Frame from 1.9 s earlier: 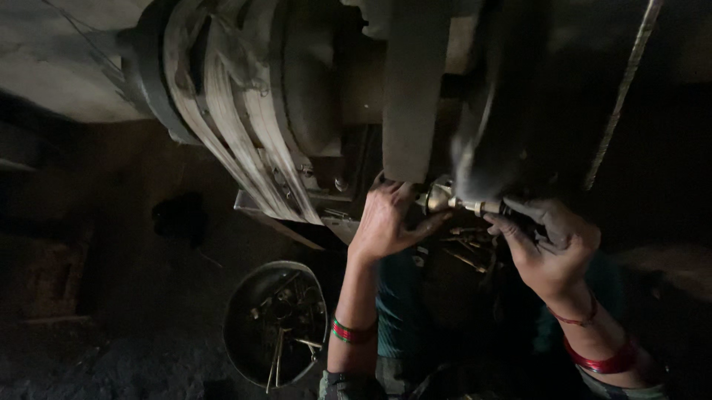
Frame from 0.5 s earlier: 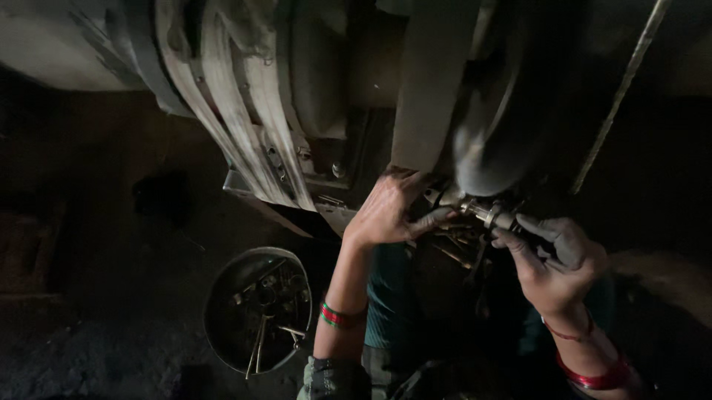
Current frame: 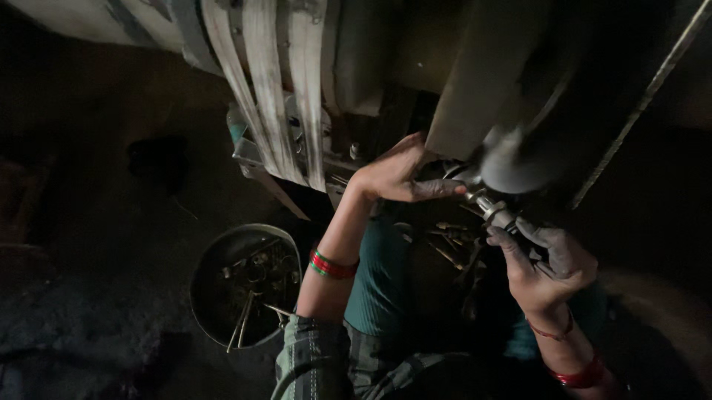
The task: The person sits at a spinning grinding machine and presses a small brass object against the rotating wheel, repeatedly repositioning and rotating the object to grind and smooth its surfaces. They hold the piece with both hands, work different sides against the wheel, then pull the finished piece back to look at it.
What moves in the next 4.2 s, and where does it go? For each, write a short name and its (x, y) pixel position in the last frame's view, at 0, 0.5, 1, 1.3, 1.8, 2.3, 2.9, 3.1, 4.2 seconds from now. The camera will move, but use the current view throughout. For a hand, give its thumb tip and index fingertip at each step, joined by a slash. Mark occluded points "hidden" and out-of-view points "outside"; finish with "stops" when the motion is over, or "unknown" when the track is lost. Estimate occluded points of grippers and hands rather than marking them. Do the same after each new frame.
small brass fitting with a domed end and stem: (475, 194) (476, 185) (482, 175) (481, 184) (483, 178) (487, 203) (489, 207) (478, 205) (478, 212)
left hand: (460, 195)/(469, 157) (464, 184)/(459, 168) (473, 168)/(461, 155) (468, 181)/(475, 162) (472, 172)/(457, 158) (462, 218)/(450, 164) (469, 219)/(459, 178) (466, 219)/(454, 178) (461, 214)/(454, 182)
right hand: (499, 225)/(520, 220) (498, 221)/(526, 210) (504, 205)/(525, 212) (505, 219)/(527, 213) (505, 209)/(525, 210) (517, 233)/(530, 226) (508, 240)/(519, 228) (518, 232)/(524, 226) (519, 238)/(530, 235)

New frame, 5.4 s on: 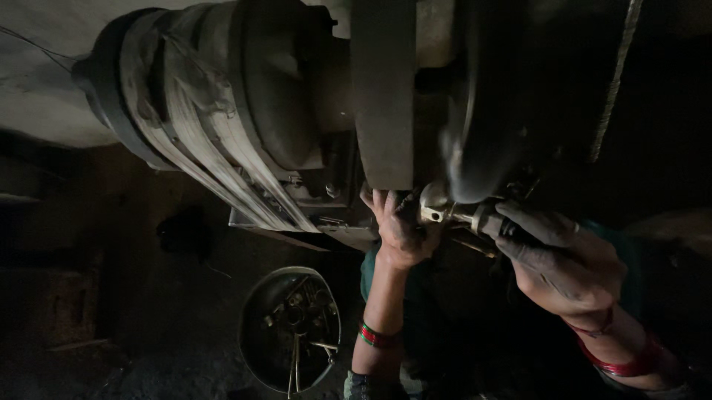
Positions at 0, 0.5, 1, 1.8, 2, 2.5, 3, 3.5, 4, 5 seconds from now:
small brass fitting with a domed end and stem: (455, 211) (480, 245) (486, 260) (475, 205) (474, 201) (476, 200) (483, 197) (469, 214) (477, 225) (462, 205)
left hand: (437, 216)/(420, 189) (449, 249)/(438, 252) (464, 270)/(447, 239) (462, 225)/(435, 185) (465, 219)/(436, 187) (466, 222)/(439, 184) (473, 220)/(450, 196) (447, 232)/(425, 190) (443, 227)/(427, 196) (444, 221)/(426, 180)
right hand: (508, 228)/(499, 230) (504, 274)/(520, 238) (487, 276)/(500, 250) (503, 216)/(523, 191) (500, 206)/(521, 184) (508, 204)/(532, 181) (516, 200)/(538, 179) (502, 231)/(521, 206) (513, 253)/(543, 230) (492, 220)/(516, 200)

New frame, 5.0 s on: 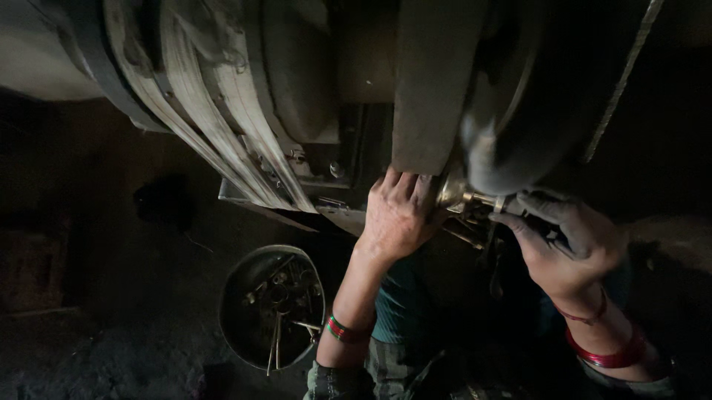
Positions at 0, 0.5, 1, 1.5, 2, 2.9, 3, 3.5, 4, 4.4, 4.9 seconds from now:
small brass fitting with a domed end and stem: (469, 196) (468, 199) (477, 209) (473, 214) (471, 203) (479, 207) (485, 210) (474, 201) (469, 207) (475, 211) (468, 194)
left hand: (447, 211)/(433, 166) (442, 214)/(432, 174) (457, 221)/(444, 178) (451, 238)/(433, 186) (452, 212)/(437, 177) (460, 222)/(448, 181) (461, 228)/(453, 188) (455, 219)/(441, 172) (449, 215)/(427, 182) (438, 209)/(429, 177) (439, 211)/(431, 165)
right hand: (500, 213)/(528, 195) (498, 224)/(524, 204) (508, 229)/(530, 218) (525, 239)/(539, 251) (516, 212)/(537, 196) (525, 224)/(545, 208) (528, 224)/(552, 208) (520, 215)/(547, 199) (524, 215)/(552, 212) (527, 235)/(599, 256) (518, 212)/(552, 199)

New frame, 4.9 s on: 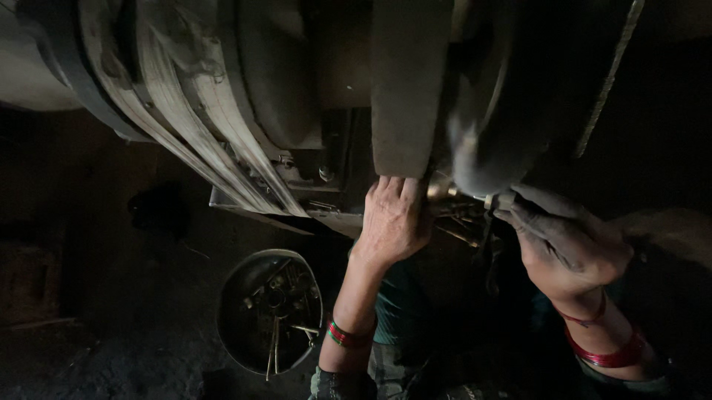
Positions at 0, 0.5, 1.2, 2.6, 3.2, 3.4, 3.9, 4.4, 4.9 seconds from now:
small brass fitting with a domed end and stem: (457, 193) (460, 201) (463, 212) (476, 224) (454, 198) (451, 188) (453, 187) (446, 181) (450, 194)
left hand: (430, 210)/(421, 165) (432, 199)/(421, 179) (441, 218)/(426, 178) (451, 233)/(439, 214) (445, 215)/(427, 162) (430, 202)/(429, 162) (397, 222)/(393, 227) (428, 194)/(422, 133) (430, 210)/(417, 174)
right hand: (506, 211)/(538, 196) (496, 221)/(511, 194) (521, 230)/(541, 234) (508, 224)/(510, 209) (478, 218)/(506, 198) (472, 212)/(502, 191) (471, 218)/(500, 200) (465, 211)/(490, 196) (481, 219)/(504, 212)

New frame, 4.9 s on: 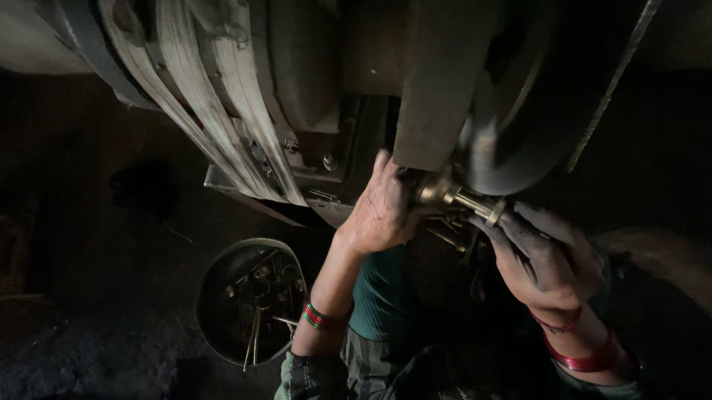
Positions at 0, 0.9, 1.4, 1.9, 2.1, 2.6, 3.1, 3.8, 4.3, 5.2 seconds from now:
small brass fitting with a domed end and stem: (453, 194) (453, 205) (454, 194) (458, 188) (461, 189) (462, 193) (469, 192) (472, 190) (465, 201) (477, 205)
left hand: (429, 209)/(422, 172) (428, 214)/(428, 156) (424, 203)/(430, 146) (427, 198)/(434, 139) (429, 198)/(441, 139) (440, 206)/(439, 145) (448, 210)/(450, 175) (440, 202)/(451, 163) (435, 216)/(432, 150) (446, 217)/(433, 179)
right hand: (481, 221)/(505, 216) (469, 251)/(494, 241) (472, 237)/(498, 226) (473, 229)/(501, 211) (483, 227)/(508, 216) (481, 235)/(513, 226) (482, 232)/(515, 220) (490, 227)/(526, 217) (490, 239)/(517, 229) (509, 231)/(542, 225)

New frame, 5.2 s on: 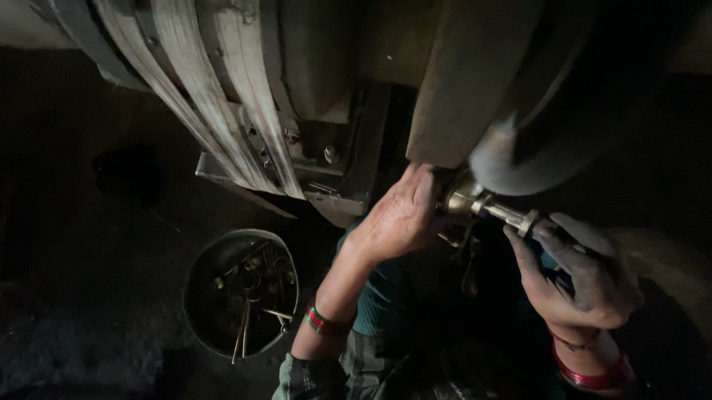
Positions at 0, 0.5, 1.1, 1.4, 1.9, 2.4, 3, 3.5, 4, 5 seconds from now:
small brass fitting with a domed end and stem: (482, 204) (483, 215) (487, 203) (485, 199) (476, 200) (469, 208) (456, 197) (465, 212) (473, 286) (424, 282)
left hand: (448, 215)/(436, 175) (441, 217)/(445, 183) (442, 222)/(442, 177) (447, 215)/(447, 164) (442, 208)/(440, 176) (446, 199)/(446, 167) (432, 193)/(439, 158) (444, 225)/(427, 177) (438, 267)/(461, 272) (423, 303)/(446, 280)
right hand: (513, 232)/(549, 228) (512, 248)/(546, 241) (518, 234)/(550, 227) (515, 227)/(547, 222) (515, 229)/(541, 224) (526, 258)/(522, 262) (525, 241)/(511, 239) (504, 239)/(524, 229) (516, 284)/(532, 251) (452, 316)/(473, 293)

